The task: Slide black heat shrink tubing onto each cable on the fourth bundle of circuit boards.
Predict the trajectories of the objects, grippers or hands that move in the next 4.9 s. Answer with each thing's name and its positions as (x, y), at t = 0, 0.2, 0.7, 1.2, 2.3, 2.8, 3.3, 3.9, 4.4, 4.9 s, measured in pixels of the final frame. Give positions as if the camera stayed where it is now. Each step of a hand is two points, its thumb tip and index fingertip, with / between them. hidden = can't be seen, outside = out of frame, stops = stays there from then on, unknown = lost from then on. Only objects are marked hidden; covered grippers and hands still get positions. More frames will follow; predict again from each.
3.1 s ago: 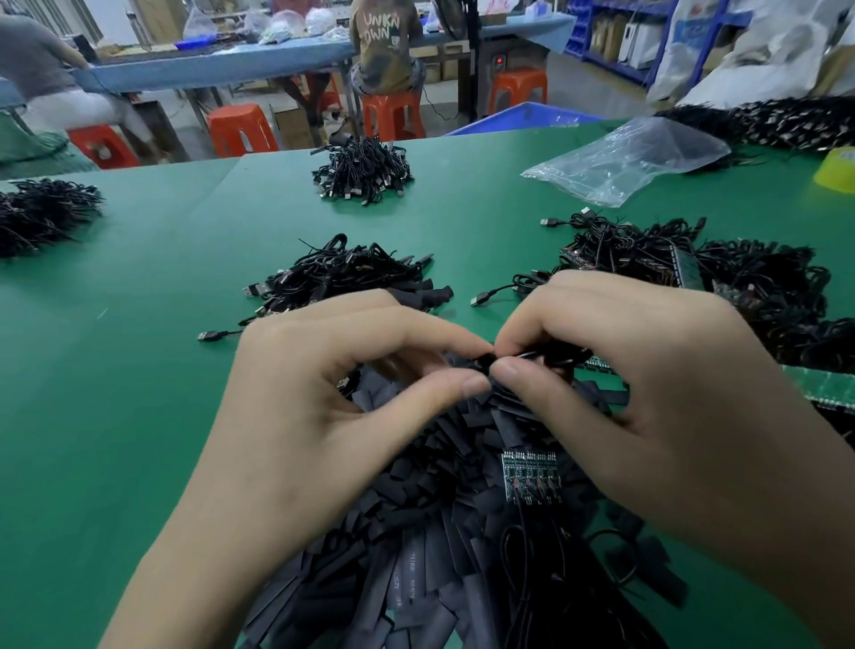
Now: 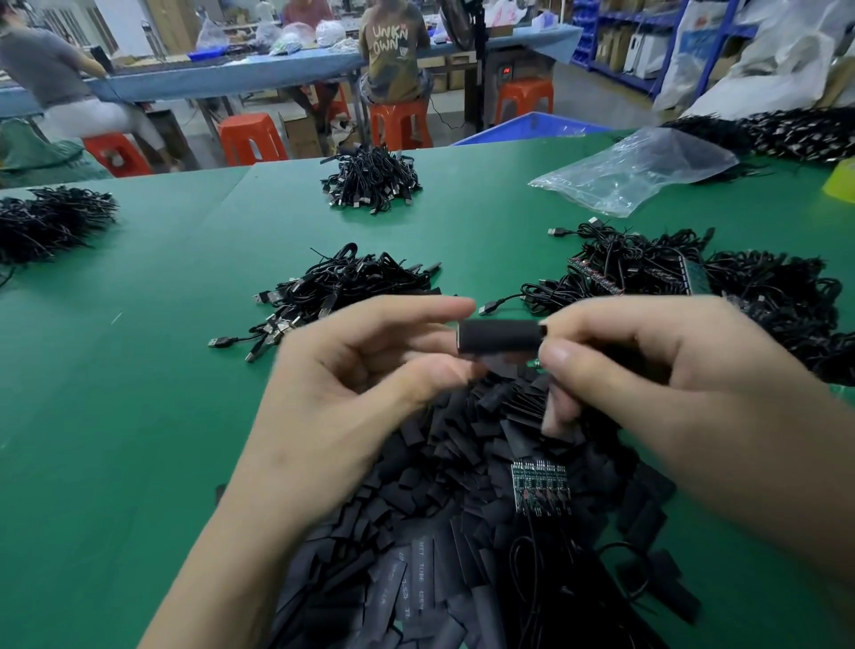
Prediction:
black cable with small circuit board: (608, 359) (558, 391) (401, 316) hidden hidden hidden hidden hidden hidden hidden
black heat shrink sleeve: (500, 336) (539, 258) (440, 305) hidden hidden hidden hidden hidden hidden hidden
bundle of joined circuit boards with cables: (544, 511) (544, 511) (544, 511) (544, 511) (624, 521) (596, 537) (554, 510) stops
black cable with small circuit board: hidden hidden hidden hidden (554, 519) (515, 489) (550, 394) (525, 381) (559, 380) (589, 363)
black heat shrink sleeve: hidden hidden hidden hidden hidden hidden hidden hidden (484, 404) (504, 398)
left hand: (470, 365)/(480, 302) (582, 466)/(592, 434) (408, 288)/(392, 268) (512, 392)/(501, 384) (553, 502)/(561, 473) (525, 454)/(521, 423) (504, 334)/(488, 329) (483, 454)/(493, 431) (475, 398)/(483, 419) (521, 418)/(528, 377)
right hand: (515, 350)/(536, 414) (577, 335)/(543, 351) (651, 268)/(619, 246) (630, 291)/(632, 295) (573, 498)/(579, 491) (527, 624)/(517, 585) (455, 370)/(443, 454) (525, 379)/(520, 431) (514, 404)/(539, 416) (520, 368)/(563, 409)

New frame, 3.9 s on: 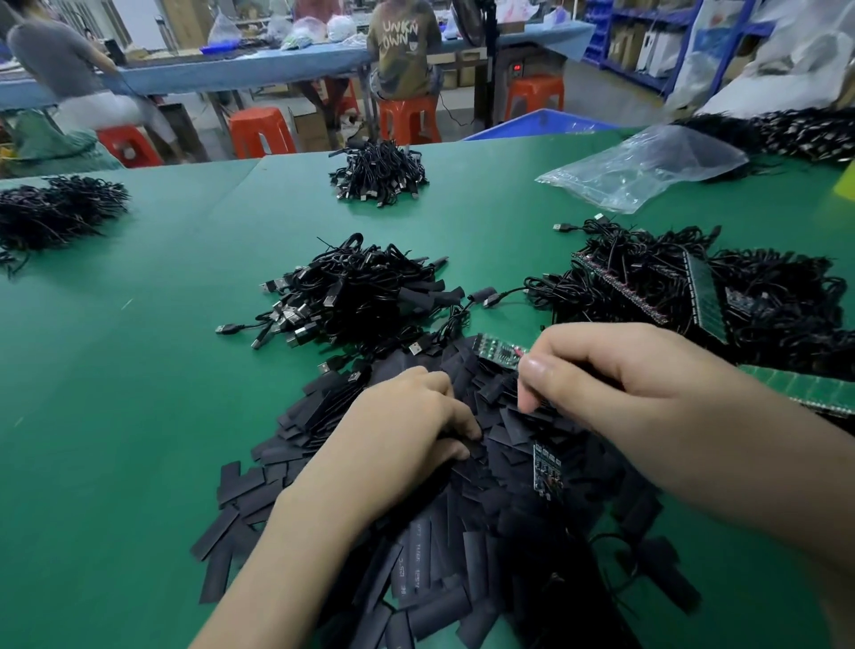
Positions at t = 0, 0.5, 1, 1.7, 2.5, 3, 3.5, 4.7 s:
black cable with small circuit board: (521, 361) (555, 363) (584, 346) (533, 345) (530, 370) (526, 374) (531, 361) (537, 366)
black heat shrink sleeve: hidden (482, 387) (501, 379) (455, 333) (470, 367) (467, 378) (475, 359) (492, 361)
left hand: (481, 441)/(492, 419) (473, 380)/(481, 401) (517, 398)/(524, 359) (459, 345)/(462, 309) (489, 385)/(488, 348) (487, 403)/(494, 357) (496, 374)/(496, 337) (508, 362)/(513, 334)
right hand: (521, 358)/(515, 411) (510, 384)/(535, 400) (517, 349)/(558, 393) (537, 333)/(590, 375) (533, 358)/(584, 402) (529, 359)/(583, 404) (530, 354)/(579, 401) (541, 351)/(512, 392)

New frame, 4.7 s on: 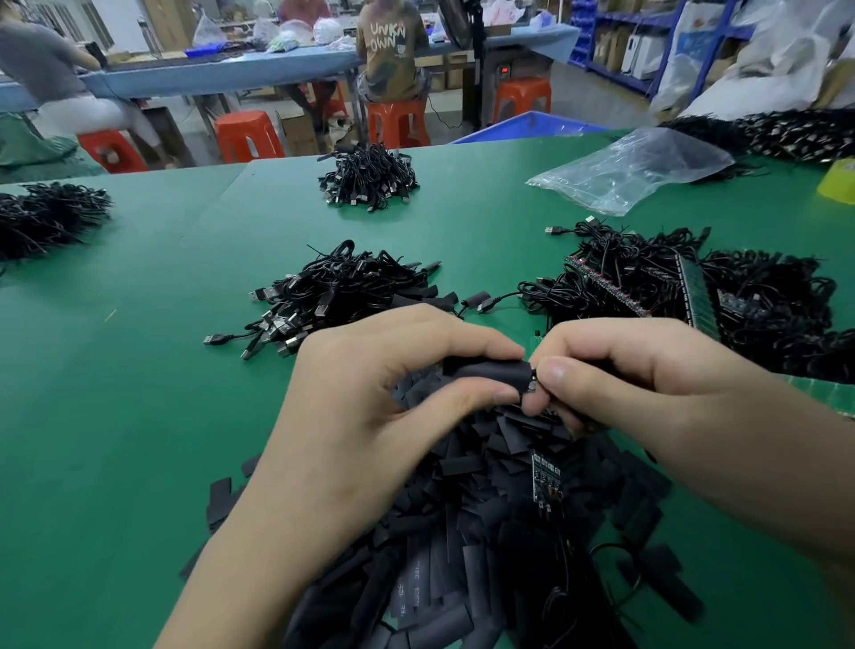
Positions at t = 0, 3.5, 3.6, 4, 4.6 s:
black cable with small circuit board: (538, 380) (556, 384) (554, 383) (555, 390) (447, 267)
black heat shrink sleeve: (492, 375) (490, 295) (489, 293) (496, 297) (483, 230)
left hand: (508, 376)/(513, 347) (522, 317)/(482, 247) (489, 298)/(470, 237) (477, 305)/(466, 267) (453, 277)/(443, 291)
right hand: (542, 365)/(513, 407) (532, 323)/(525, 355) (545, 329)/(539, 359) (534, 323)/(521, 333) (556, 331)/(561, 359)

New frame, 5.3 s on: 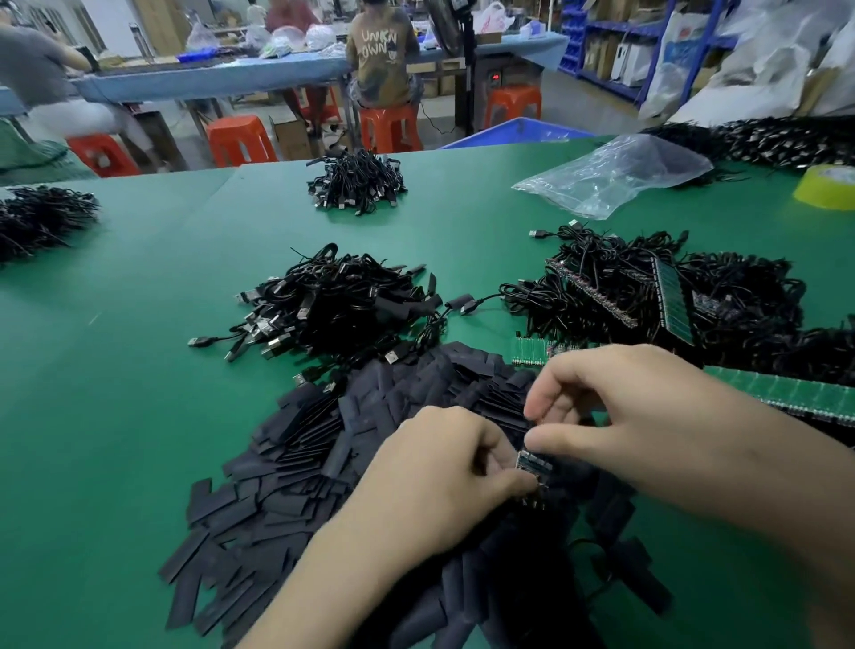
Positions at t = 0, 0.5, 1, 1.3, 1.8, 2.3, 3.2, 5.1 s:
bundle of joined circuit boards with cables: (534, 492) (515, 459) (551, 519) (544, 470) (519, 497) stops
black cable with small circuit board: hidden (477, 464) (436, 493) (443, 429) (493, 347) (483, 385) (489, 386) (494, 406)
black heat shrink sleeve: hidden hidden hidden hidden hidden hidden (417, 376) (426, 410)
left hand: (543, 478)/(501, 487) (498, 432)/(483, 441) (443, 428)/(454, 424) (452, 385)/(446, 377) (462, 461)/(436, 437) (445, 476)/(445, 440) (430, 399)/(428, 369) (435, 419)/(427, 391)
right hand: (510, 439)/(530, 429) (477, 423)/(483, 428) (519, 497)/(532, 501) (492, 520)/(447, 428) (499, 349)/(483, 393) (473, 383)/(504, 425) (486, 388)/(547, 449) (499, 406)/(567, 449)

